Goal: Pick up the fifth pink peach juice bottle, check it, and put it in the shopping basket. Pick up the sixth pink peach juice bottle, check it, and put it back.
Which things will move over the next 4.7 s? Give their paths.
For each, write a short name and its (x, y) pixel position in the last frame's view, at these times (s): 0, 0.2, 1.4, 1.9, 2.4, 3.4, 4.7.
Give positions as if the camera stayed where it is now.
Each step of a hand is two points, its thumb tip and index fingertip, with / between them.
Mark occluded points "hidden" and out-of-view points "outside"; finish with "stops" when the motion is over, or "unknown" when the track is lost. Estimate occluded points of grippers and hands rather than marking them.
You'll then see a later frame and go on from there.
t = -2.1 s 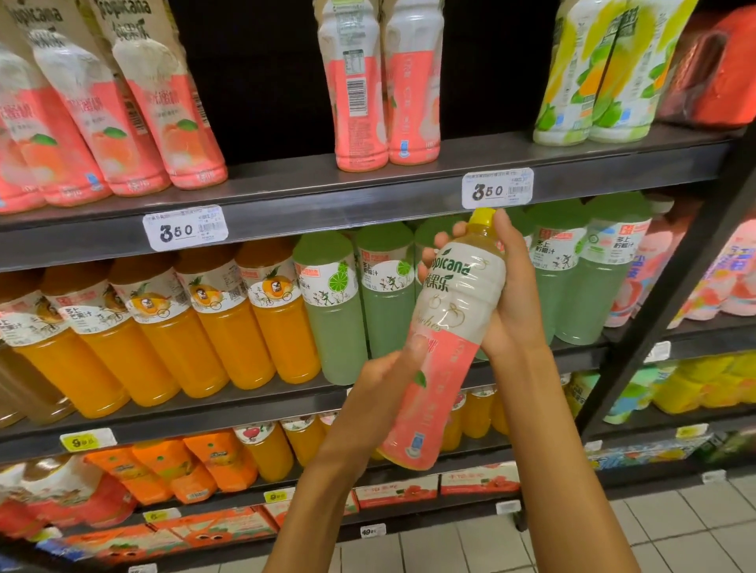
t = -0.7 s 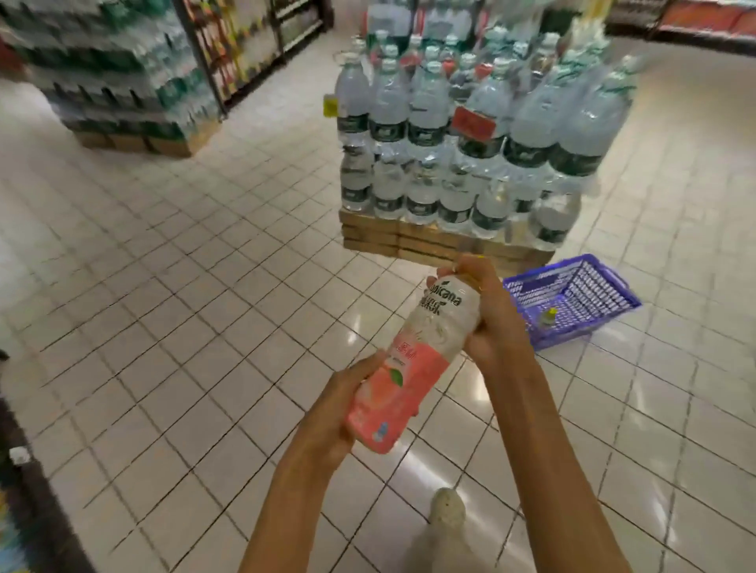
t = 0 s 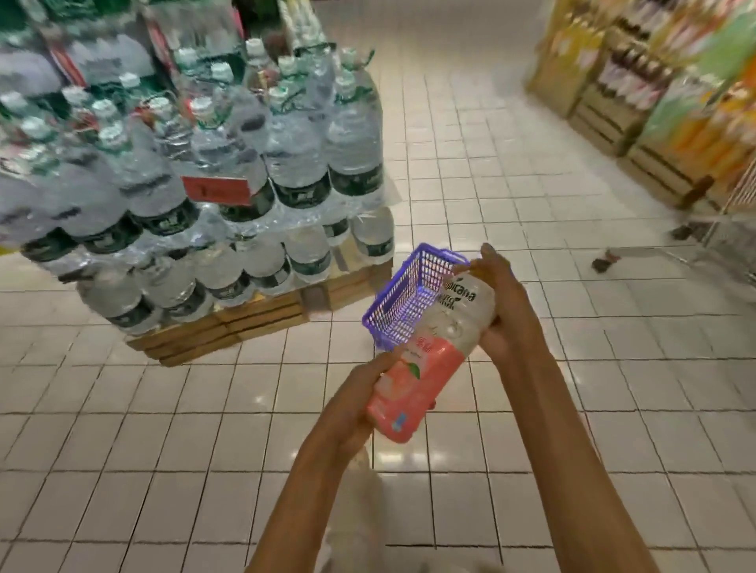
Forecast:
pink peach juice bottle: (432, 353) (426, 263) (424, 304) (417, 330) (415, 324) (415, 324) hidden
left hand: (406, 354)/(420, 359) (402, 259)/(415, 277) (407, 308)/(409, 310) (400, 329)/(402, 333) (404, 298)/(408, 297) (431, 292)/(430, 301) unknown
right hand: (476, 248)/(471, 271) (485, 197)/(472, 209) (440, 291)/(438, 296) (435, 323)/(437, 328) (444, 300)/(442, 302) (428, 405)/(435, 407) outside

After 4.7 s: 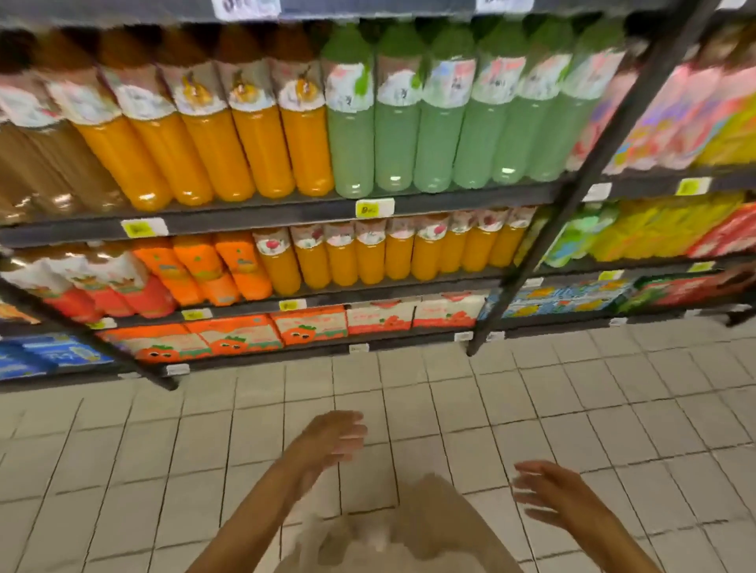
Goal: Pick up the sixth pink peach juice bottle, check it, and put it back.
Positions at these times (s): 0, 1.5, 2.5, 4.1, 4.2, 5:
pink peach juice bottle: hidden outside outside (399, 43) (400, 40) outside
left hand: (354, 413)/(365, 414) outside outside (380, 24)/(412, 63) (383, 21)/(417, 54) outside
right hand: (521, 472)/(511, 470) outside outside outside outside outside

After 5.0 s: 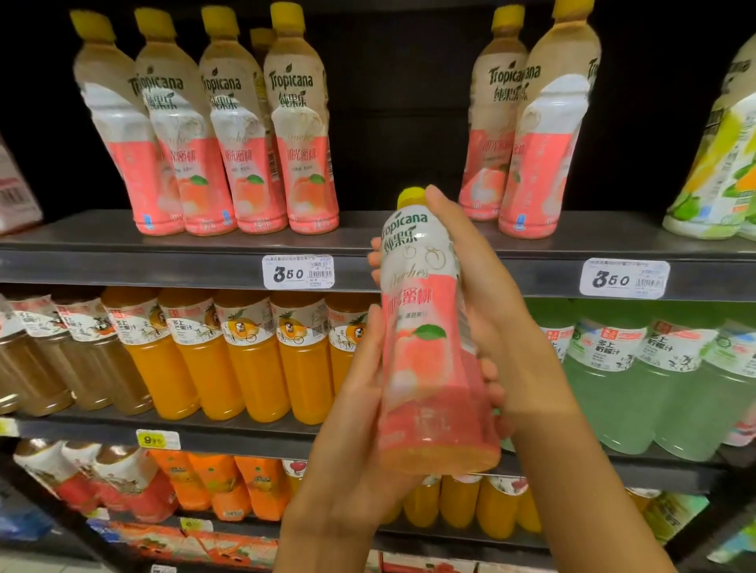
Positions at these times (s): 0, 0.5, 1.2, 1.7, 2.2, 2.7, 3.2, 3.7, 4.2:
pink peach juice bottle: (425, 321) (435, 287) (425, 281) (436, 295) (436, 303) (449, 292) (458, 308) (436, 315) (444, 309)
left hand: (383, 304)/(483, 330) (445, 311)/(511, 298) (459, 364)/(428, 304) (450, 373)/(424, 310) (435, 377)/(407, 310) (436, 330)/(451, 317) (426, 324)/(473, 335) (408, 311)/(482, 356) (405, 314)/(462, 344)
right hand: (422, 192)/(384, 225) (422, 167)/(375, 213) (413, 207)/(406, 190) (429, 271)/(423, 198) (456, 264)/(436, 216) (463, 198)/(440, 183) (485, 178)/(430, 192) (450, 179)/(404, 195) (455, 185)/(432, 199)

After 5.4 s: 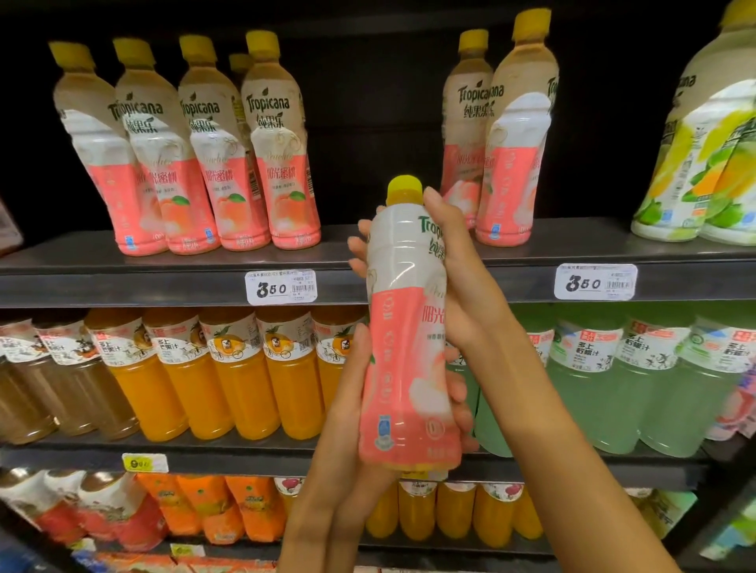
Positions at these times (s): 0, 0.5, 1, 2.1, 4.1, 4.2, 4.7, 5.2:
pink peach juice bottle: (408, 325) (419, 311) (432, 296) (421, 285) (405, 295) (402, 301) (421, 291) (429, 313)

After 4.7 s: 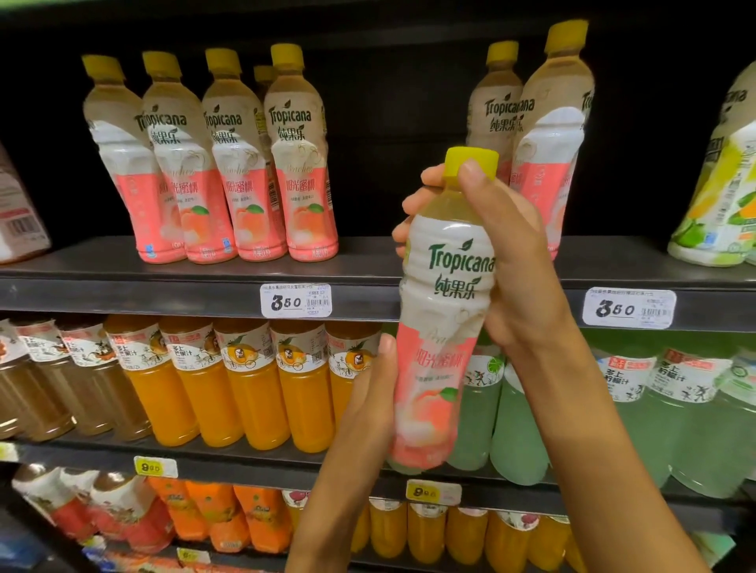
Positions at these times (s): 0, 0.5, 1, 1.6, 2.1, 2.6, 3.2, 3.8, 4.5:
pink peach juice bottle: (442, 317) (449, 341) (440, 308) (449, 288) (468, 264) (491, 258) (488, 263) (508, 243) (553, 264)
left hand: (395, 341)/(450, 350) (409, 340)/(476, 377) (404, 331)/(446, 359) (429, 306)/(461, 328) (437, 268)/(515, 295) (508, 251)/(556, 263) (510, 255)/(544, 260) (520, 326)/(477, 267) (548, 348)/(519, 299)
right hand: (455, 172)/(419, 182) (464, 172)/(412, 208) (462, 160)/(416, 185) (454, 148)/(436, 182) (465, 123)/(433, 148) (471, 131)/(431, 167) (466, 140)/(435, 178) (514, 207)/(490, 154) (625, 171)/(526, 138)

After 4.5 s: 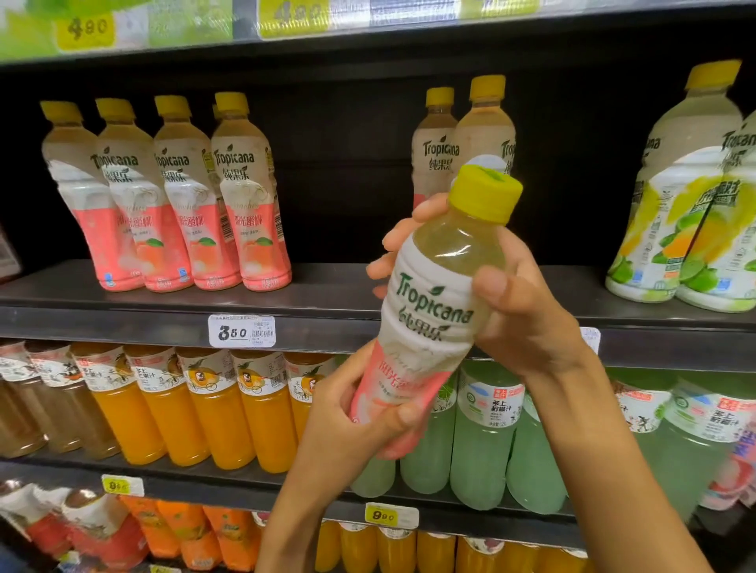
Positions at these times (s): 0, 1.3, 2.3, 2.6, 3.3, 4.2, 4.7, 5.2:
pink peach juice bottle: (428, 321) (448, 339) (459, 347) (464, 354) (447, 325) (439, 322) (441, 316) (443, 309)
left hand: (428, 399)/(423, 344) (406, 352)/(462, 360) (453, 398)/(422, 335) (477, 432)/(460, 379) (412, 342)/(473, 360) (427, 347)/(473, 356) unknown
right hand: (448, 255)/(399, 206) (464, 204)/(416, 215) (487, 329)/(441, 279) (490, 257)/(424, 238) (448, 194)/(417, 208) (436, 195)/(418, 213) unknown

